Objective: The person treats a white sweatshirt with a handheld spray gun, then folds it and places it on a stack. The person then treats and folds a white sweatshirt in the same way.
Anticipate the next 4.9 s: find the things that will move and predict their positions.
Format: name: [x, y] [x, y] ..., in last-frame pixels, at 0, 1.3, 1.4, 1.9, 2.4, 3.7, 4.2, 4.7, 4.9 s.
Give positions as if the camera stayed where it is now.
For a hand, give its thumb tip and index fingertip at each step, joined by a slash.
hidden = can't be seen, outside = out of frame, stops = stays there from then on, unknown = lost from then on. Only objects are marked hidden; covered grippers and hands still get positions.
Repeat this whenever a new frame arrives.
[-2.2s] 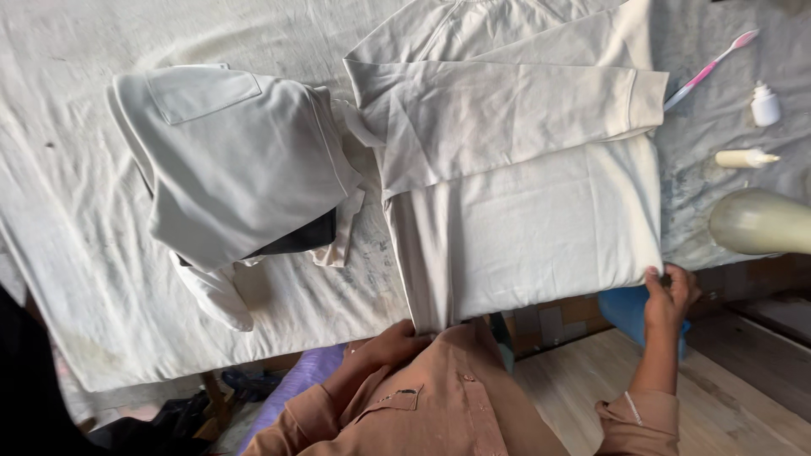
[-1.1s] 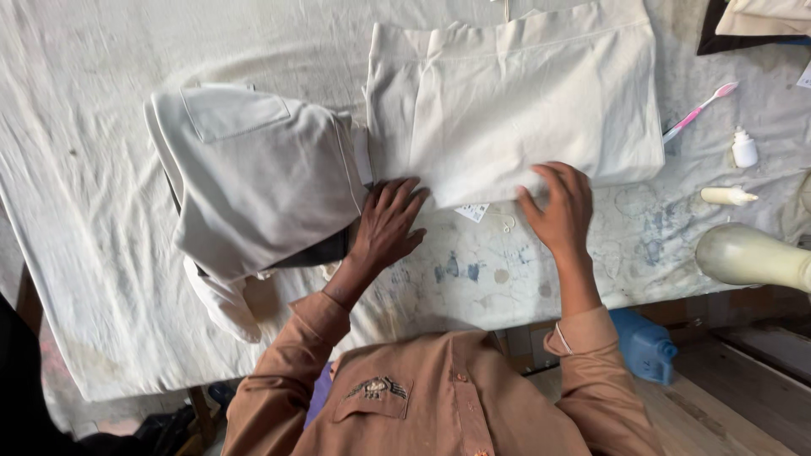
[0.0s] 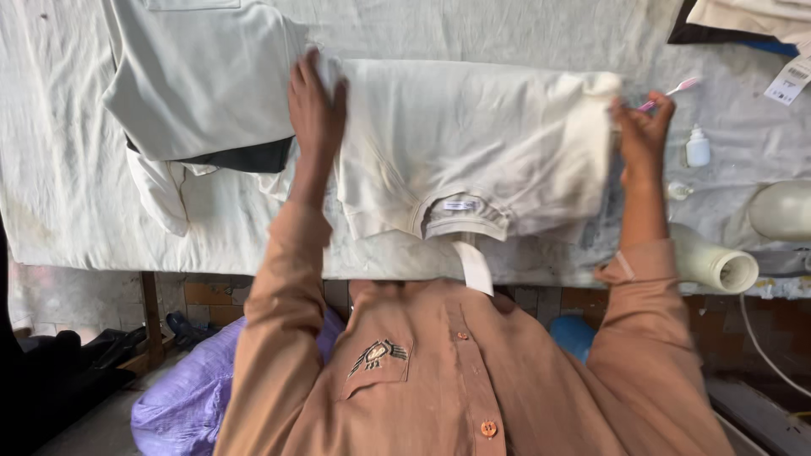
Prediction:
white sweatshirt: [475, 146] [496, 152] [496, 152] [504, 154] [504, 175] [537, 119] [519, 105] [480, 76] [442, 91]
left hand: [347, 73]/[319, 41] [437, 213]/[431, 191] [420, 149]/[401, 127] [408, 158]/[376, 125] [405, 143]/[377, 124] [423, 120]/[409, 131] [428, 9]/[439, 4] [441, 116]/[475, 121] [460, 192]/[469, 168]

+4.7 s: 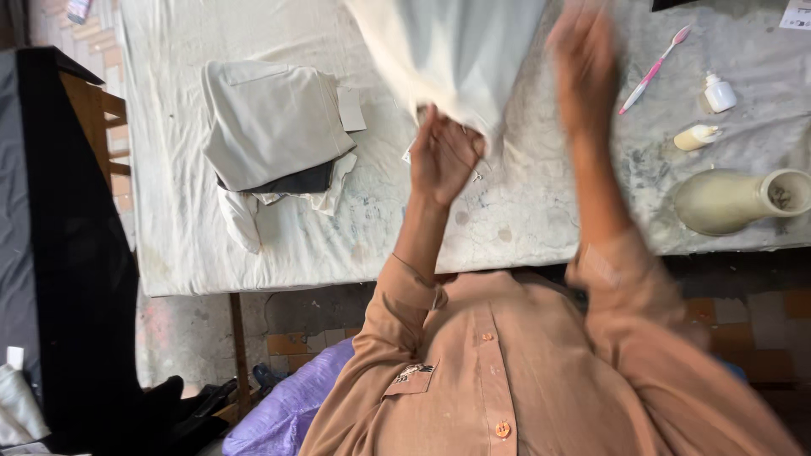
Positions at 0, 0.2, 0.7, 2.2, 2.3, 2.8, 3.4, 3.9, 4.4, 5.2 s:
white sweatshirt: [450, 51] [441, 91] [457, 96] [459, 84] [458, 88] [473, 90] [480, 126] [482, 128] [487, 138] [481, 130]
cream open-necked plastic bottle: [738, 200] [738, 200] [738, 200] [530, 197] [525, 200] [525, 200] hidden hidden hidden hidden
left hand: [432, 96]/[459, 92] [477, 175]/[481, 153] [423, 130]/[458, 108] [508, 155]/[522, 157] [502, 161]/[517, 159] [502, 183]/[498, 171] [494, 245]/[489, 226] [541, 220]/[479, 169] [528, 227]/[512, 218] [559, 212]/[515, 157]
right hand: [500, 77]/[563, 17] [473, 182]/[484, 136] [545, 196]/[546, 179] [513, 225]/[550, 172] [541, 207]/[570, 154] [565, 174]/[572, 168] [549, 230]/[553, 229] [541, 222]/[572, 179] [539, 232]/[548, 228] [551, 197]/[551, 176]

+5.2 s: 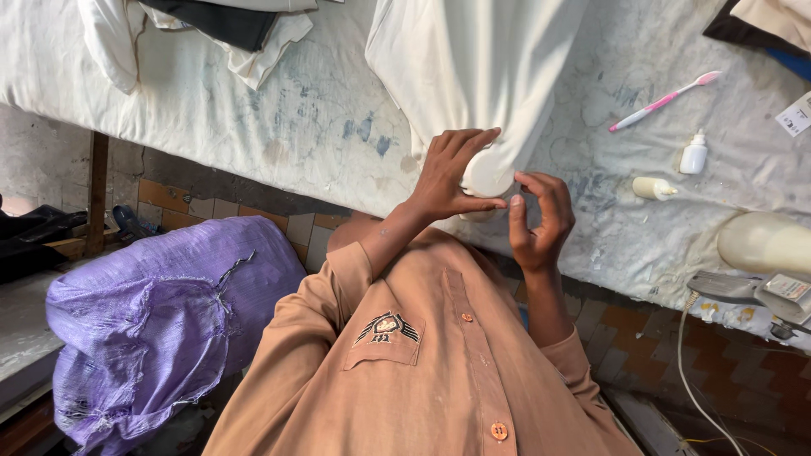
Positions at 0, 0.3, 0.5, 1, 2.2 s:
cream open-necked plastic bottle: hidden [496, 204] [473, 218] [476, 208] hidden
left hand: [505, 206]/[495, 128] [489, 204]/[480, 134] [486, 204]/[473, 130] [498, 215]/[459, 143] [505, 191]/[480, 134]
right hand: [508, 193]/[520, 169] [483, 195]/[522, 148] [461, 207]/[498, 154] [498, 210]/[504, 209] [500, 188]/[504, 181]

